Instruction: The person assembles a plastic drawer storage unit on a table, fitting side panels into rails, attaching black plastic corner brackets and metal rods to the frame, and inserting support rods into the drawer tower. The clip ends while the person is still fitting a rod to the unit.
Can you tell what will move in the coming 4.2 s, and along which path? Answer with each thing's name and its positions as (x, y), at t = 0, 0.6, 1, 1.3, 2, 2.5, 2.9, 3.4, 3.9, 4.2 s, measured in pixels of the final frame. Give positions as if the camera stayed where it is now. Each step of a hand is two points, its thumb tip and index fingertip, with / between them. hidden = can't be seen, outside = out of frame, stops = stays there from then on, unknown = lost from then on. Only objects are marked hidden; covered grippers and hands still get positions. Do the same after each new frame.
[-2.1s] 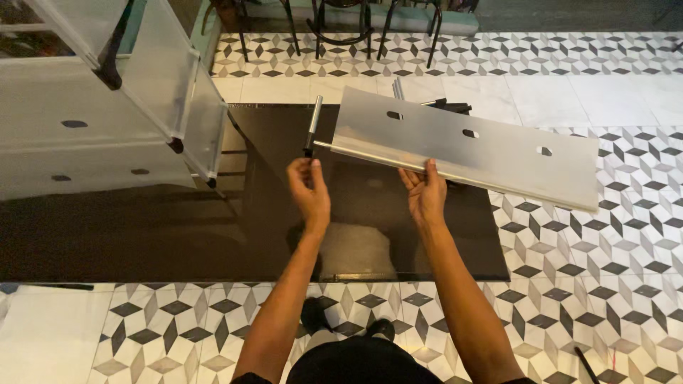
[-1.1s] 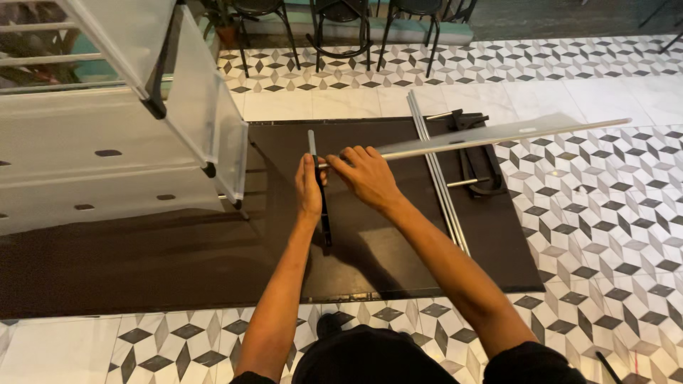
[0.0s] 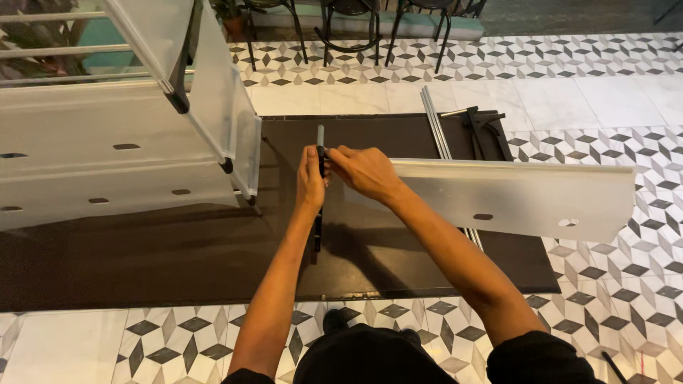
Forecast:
translucent plastic panel with metal rod: (491, 196) (493, 196) (490, 197) (489, 198) (492, 194) (492, 201) (489, 206) (486, 210) (491, 201) (513, 189)
black plastic bracket bar with two metal posts: (319, 209) (318, 208) (319, 208) (321, 209) (321, 208) (321, 207) (328, 176) (328, 175) (317, 170) (313, 210)
left hand: (309, 149)/(325, 155) (314, 150)/(331, 148) (317, 151)/(332, 147) (319, 151)/(336, 145) (314, 143)/(331, 151) (321, 146)/(333, 149) (325, 147)/(338, 145) (323, 150)/(336, 142) (312, 145)/(325, 138) (299, 154)/(315, 149)
right hand: (329, 168)/(329, 153) (327, 164)/(328, 150) (332, 164)/(334, 155) (335, 165)/(343, 160) (332, 166)/(328, 148) (336, 163)/(346, 159) (336, 163)/(336, 150) (334, 162)/(345, 160) (340, 146)/(367, 152) (336, 157)/(351, 155)

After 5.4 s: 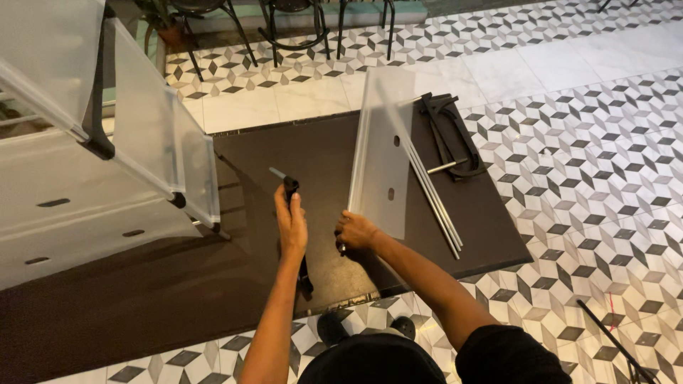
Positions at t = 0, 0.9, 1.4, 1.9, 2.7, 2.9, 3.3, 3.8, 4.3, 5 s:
translucent plastic panel with metal rod: (382, 153) (392, 158) (401, 158) (406, 167) stops
black plastic bracket bar with two metal posts: (299, 241) (324, 241) (332, 241) (343, 236) (369, 251) (363, 254) (339, 257) (305, 277) (334, 265) (351, 270)
left hand: (296, 197)/(291, 186) (328, 197)/(323, 182) (336, 196)/(330, 180) (353, 199)/(349, 181) (380, 252)/(369, 238) (372, 259)/(361, 244) (347, 262)/(330, 249) (318, 285)/(301, 275) (262, 328)/(268, 310) (262, 320)/(285, 314)
right hand: (344, 245)/(345, 241) (357, 258)/(357, 235) (384, 261)/(379, 238) (382, 224)/(380, 201) (397, 197)/(387, 184) (401, 199)/(389, 181) (394, 223)/(378, 206) (370, 241)/(356, 235) (376, 201)/(363, 201) (384, 189)/(376, 202)

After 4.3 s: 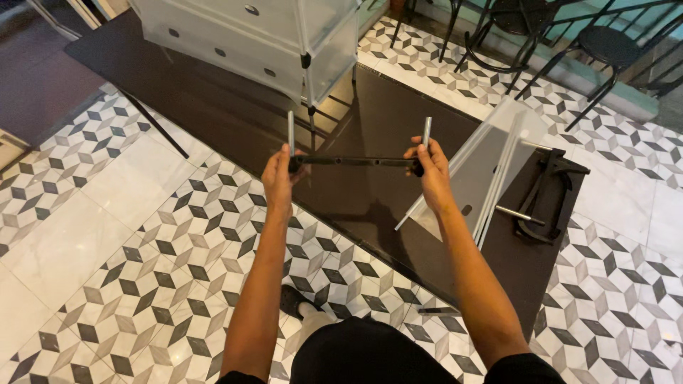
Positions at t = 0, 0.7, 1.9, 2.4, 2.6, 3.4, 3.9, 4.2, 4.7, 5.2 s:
black plastic bracket bar with two metal posts: (355, 161) (362, 174) (354, 178) (346, 182) (342, 186) (343, 192) (334, 177) (297, 172) (228, 152) (172, 93)
left hand: (283, 147)/(295, 150) (287, 142)/(301, 155) (284, 149)/(299, 151) (278, 157)/(290, 158) (275, 159)/(287, 161) (271, 159)/(282, 175) (279, 185)/(271, 165) (242, 187)/(243, 180) (178, 184)/(166, 170) (112, 126)/(102, 120)
right hand: (421, 145)/(412, 141) (435, 145)/(422, 151) (425, 144)/(409, 146) (412, 143)/(399, 148) (408, 145)/(398, 152) (410, 142)/(396, 159) (401, 140)/(387, 143) (350, 145)/(346, 131) (282, 131)/(280, 120) (232, 72)/(233, 59)

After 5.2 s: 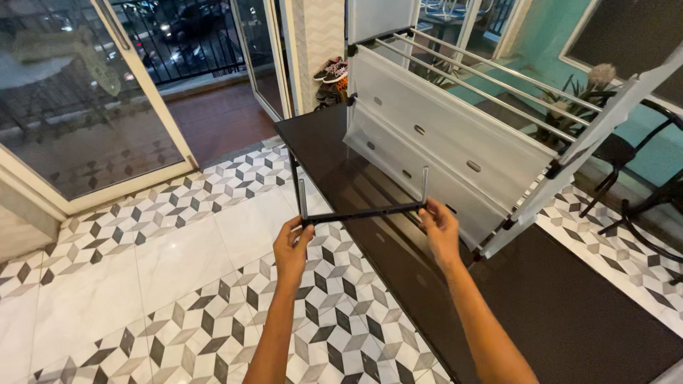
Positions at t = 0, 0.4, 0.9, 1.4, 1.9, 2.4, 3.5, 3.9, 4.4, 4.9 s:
black plastic bracket bar with two metal posts: (365, 213) (368, 180) (384, 130) (385, 62) (389, 32) outside outside stops
left hand: (310, 228)/(303, 218) (311, 194)/(304, 185) (324, 150)/(317, 138) (333, 83)/(324, 74) (348, 41)/(343, 28) (356, 14)/(350, 4) outside stops
right hand: (421, 211)/(425, 199) (427, 179)/(434, 166) (439, 125)/(446, 111) (437, 56)/(445, 42) (433, 25)/(447, 14) (426, 19)/(440, 2) (367, 30)/(370, 11) stops

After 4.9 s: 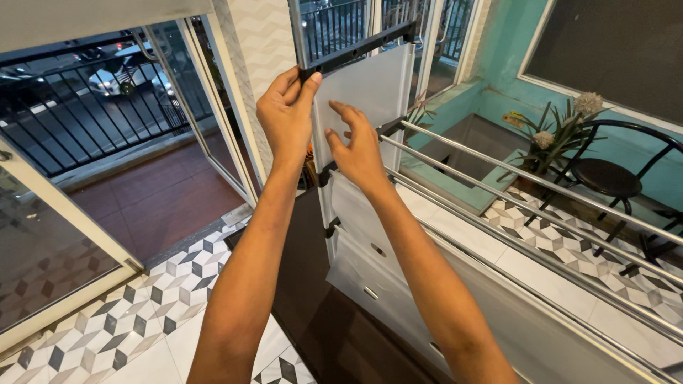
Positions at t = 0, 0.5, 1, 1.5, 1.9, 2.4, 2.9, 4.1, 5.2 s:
left hand: (316, 75)/(305, 63) (318, 76)/(308, 64) (314, 81)/(310, 67) (305, 92)/(305, 75) (311, 103)/(309, 87) (310, 101)/(307, 86) (310, 101)/(307, 84) (310, 102)/(309, 91) (307, 92)/(299, 74)
right hand: (329, 132)/(331, 99) (329, 132)/(331, 100) (336, 91)/(336, 57) (319, 74)/(312, 59) (319, 72)/(313, 58) (315, 67)/(309, 54) (316, 65)/(309, 57) (311, 59)/(306, 53) (314, 68)/(307, 60)

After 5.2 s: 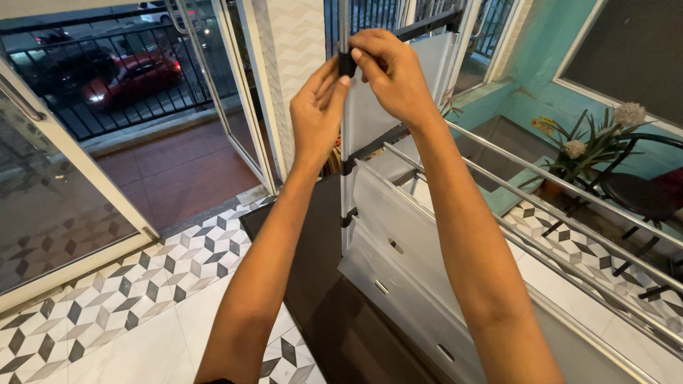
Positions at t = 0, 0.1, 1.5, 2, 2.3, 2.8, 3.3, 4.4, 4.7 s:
black plastic bracket bar with two metal posts: (406, 33) (406, 35) (403, 33) (406, 30) (409, 31) (406, 46) (374, 72) (366, 77) (366, 76)
left hand: (345, 77)/(339, 58) (338, 56)/(340, 46) (344, 50)/(345, 35) (346, 51)/(344, 32) (348, 53)/(346, 36) (414, 70)/(411, 27) (455, 54)/(447, 26) (451, 39)/(439, 39) (453, 41)/(439, 39)
right hand: (355, 53)/(349, 44) (356, 56)/(349, 47) (365, 59)/(348, 40) (367, 61)/(350, 41) (369, 63)/(352, 40) (423, 48)/(414, 31) (455, 71)/(457, 63) (441, 66)/(439, 62) (440, 68)/(441, 61)

